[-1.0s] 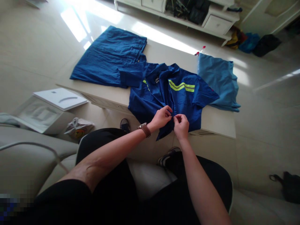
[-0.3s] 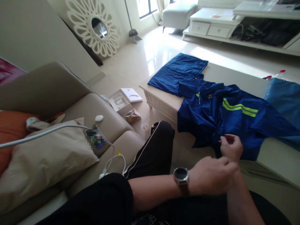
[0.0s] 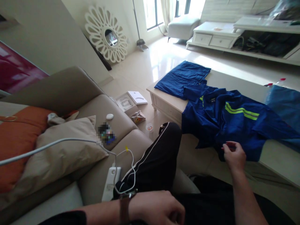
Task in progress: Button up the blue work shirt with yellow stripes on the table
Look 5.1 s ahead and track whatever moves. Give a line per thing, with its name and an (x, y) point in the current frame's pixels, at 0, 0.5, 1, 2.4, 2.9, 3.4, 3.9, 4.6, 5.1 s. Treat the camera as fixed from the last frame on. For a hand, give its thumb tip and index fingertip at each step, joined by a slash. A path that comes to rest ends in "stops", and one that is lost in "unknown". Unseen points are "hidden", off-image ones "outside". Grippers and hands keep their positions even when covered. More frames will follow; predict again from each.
blue work shirt with yellow stripes: (225, 120) (225, 120) (225, 120) (214, 113) (214, 113) (217, 113) (217, 114) (215, 113) (213, 112)
left hand: outside (87, 217)/(86, 219) (148, 185)/(150, 187) (222, 126)/(220, 127) (220, 120)/(217, 121) (219, 109)/(220, 110) (223, 119)/(225, 115) (223, 120)/(231, 115) (222, 120)/(231, 115)
right hand: (224, 145)/(226, 143) (218, 151)/(220, 150) (223, 149)/(224, 150) (242, 134)/(242, 133) (234, 128)/(236, 130) (242, 126)/(242, 129) (237, 127)/(237, 127) (229, 122)/(229, 122) (227, 122)/(227, 122)

